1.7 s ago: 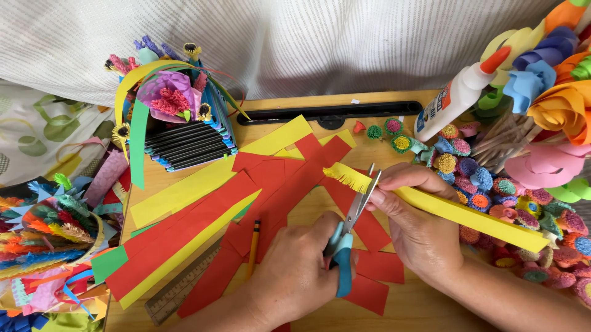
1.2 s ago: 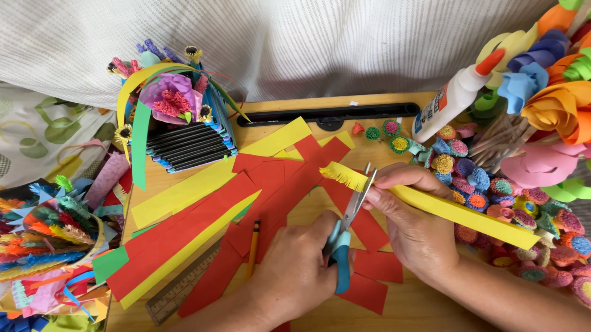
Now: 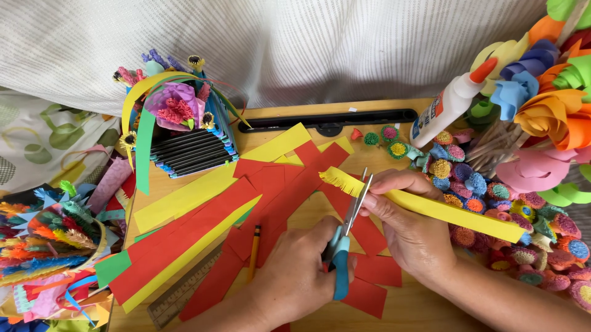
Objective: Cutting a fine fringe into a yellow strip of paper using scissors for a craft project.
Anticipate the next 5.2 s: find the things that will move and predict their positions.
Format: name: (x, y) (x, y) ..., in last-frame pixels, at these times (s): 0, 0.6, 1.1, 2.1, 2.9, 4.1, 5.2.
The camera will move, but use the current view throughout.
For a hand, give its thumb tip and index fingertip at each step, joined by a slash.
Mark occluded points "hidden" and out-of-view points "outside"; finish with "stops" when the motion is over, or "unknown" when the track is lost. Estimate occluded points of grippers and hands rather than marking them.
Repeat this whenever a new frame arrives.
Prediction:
left hand: (356, 262)/(341, 250) (332, 261)/(337, 243) (339, 253)/(334, 242) (330, 261)/(332, 246) (346, 255)/(336, 245) (354, 258)/(337, 247) (355, 258)/(340, 248)

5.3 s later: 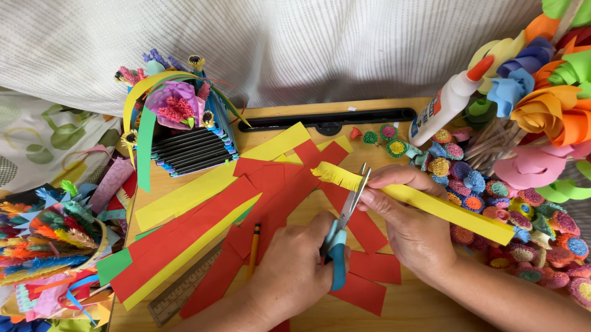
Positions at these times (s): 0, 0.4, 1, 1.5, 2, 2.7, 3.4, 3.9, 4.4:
fringed yellow paper strip: (413, 197) (412, 198) (409, 197) (408, 199) (405, 198) stops
left hand: (349, 252)/(334, 243) (349, 251)/(337, 241) (336, 258)/(335, 240) (349, 260)/(336, 245) (347, 264)/(333, 248) (349, 257)/(334, 246) (345, 259)/(335, 243) (347, 263)/(336, 246) (352, 260)/(336, 249)

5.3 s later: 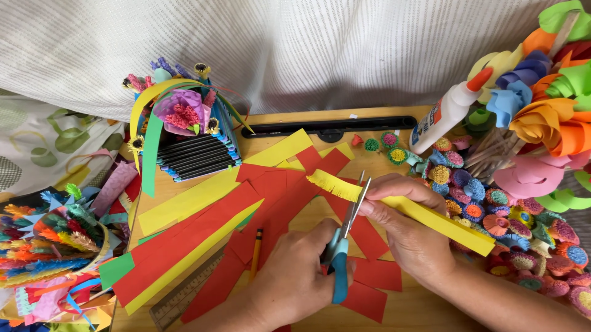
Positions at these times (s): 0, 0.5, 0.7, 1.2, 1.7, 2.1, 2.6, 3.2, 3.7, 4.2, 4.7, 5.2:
left hand: (354, 264)/(338, 253) (352, 272)/(340, 256) (329, 264)/(332, 245) (335, 267)/(335, 250) (343, 266)/(335, 251) (337, 268)/(336, 250) (349, 267)/(339, 251) (355, 271)/(341, 254) (355, 272)/(341, 256) (354, 268)/(339, 256) (342, 266)/(339, 251) (337, 264)/(333, 250)

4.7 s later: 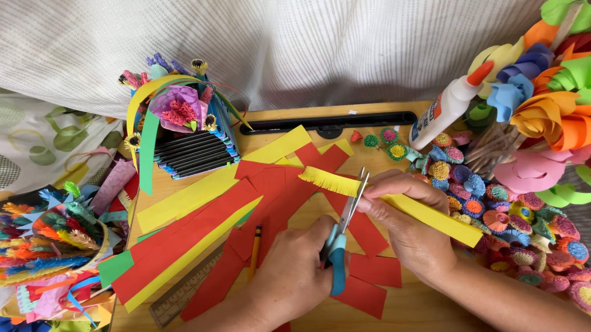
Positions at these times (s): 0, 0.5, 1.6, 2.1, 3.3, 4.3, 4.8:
fringed yellow paper strip: (393, 199) (393, 200) (388, 199) (388, 199) (384, 197) stops

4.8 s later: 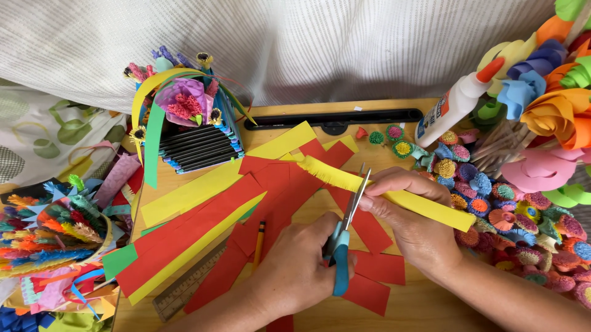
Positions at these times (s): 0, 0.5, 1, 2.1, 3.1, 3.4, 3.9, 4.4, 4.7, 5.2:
teal-handled scissors: (344, 228) (343, 228) (337, 224) (314, 257) (311, 266) stops
fringed yellow paper strip: (388, 194) (388, 194) (391, 186) (368, 186) (357, 194) (357, 196) (358, 196) (361, 197) (360, 197) (351, 196)
left hand: (353, 263)/(338, 251) (350, 264)/(338, 247) (353, 260)/(331, 249) (307, 246)/(293, 238) (306, 200)/(303, 201) (304, 201)/(303, 198) (300, 201)/(297, 198) (310, 209)/(307, 202) (305, 206)/(301, 204) (285, 208)/(284, 210)
right hand: (361, 201)/(366, 194) (361, 201)/(367, 194) (372, 192)/(374, 183) (360, 193)/(359, 180) (355, 197)/(350, 186) (358, 195)/(353, 187) (359, 196)/(354, 187) (350, 204)/(353, 190) (353, 203)/(355, 189) (359, 196)/(361, 186)

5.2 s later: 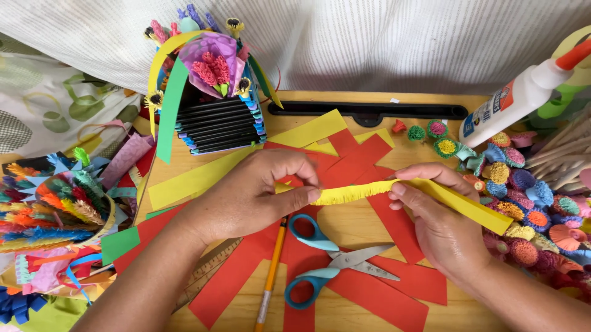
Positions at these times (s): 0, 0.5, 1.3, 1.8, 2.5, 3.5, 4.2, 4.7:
fringed yellow paper strip: (392, 185) (380, 198) (379, 204) (381, 199) (383, 192) (396, 198) (391, 207) (390, 208)
left hand: (318, 191)/(316, 194) (355, 220)/(359, 179) (362, 216)/(360, 214) (356, 205)/(363, 205) (353, 213)/(353, 217) (363, 212)/(368, 192) (360, 211)/(363, 212) (352, 209)/(363, 197)
right hand: (397, 188)/(401, 177) (385, 200)/(379, 190) (369, 209)/(372, 201) (373, 209)/(366, 177) (377, 207)/(369, 183) (381, 203)/(375, 201) (368, 213)/(363, 183) (367, 216)/(364, 194)

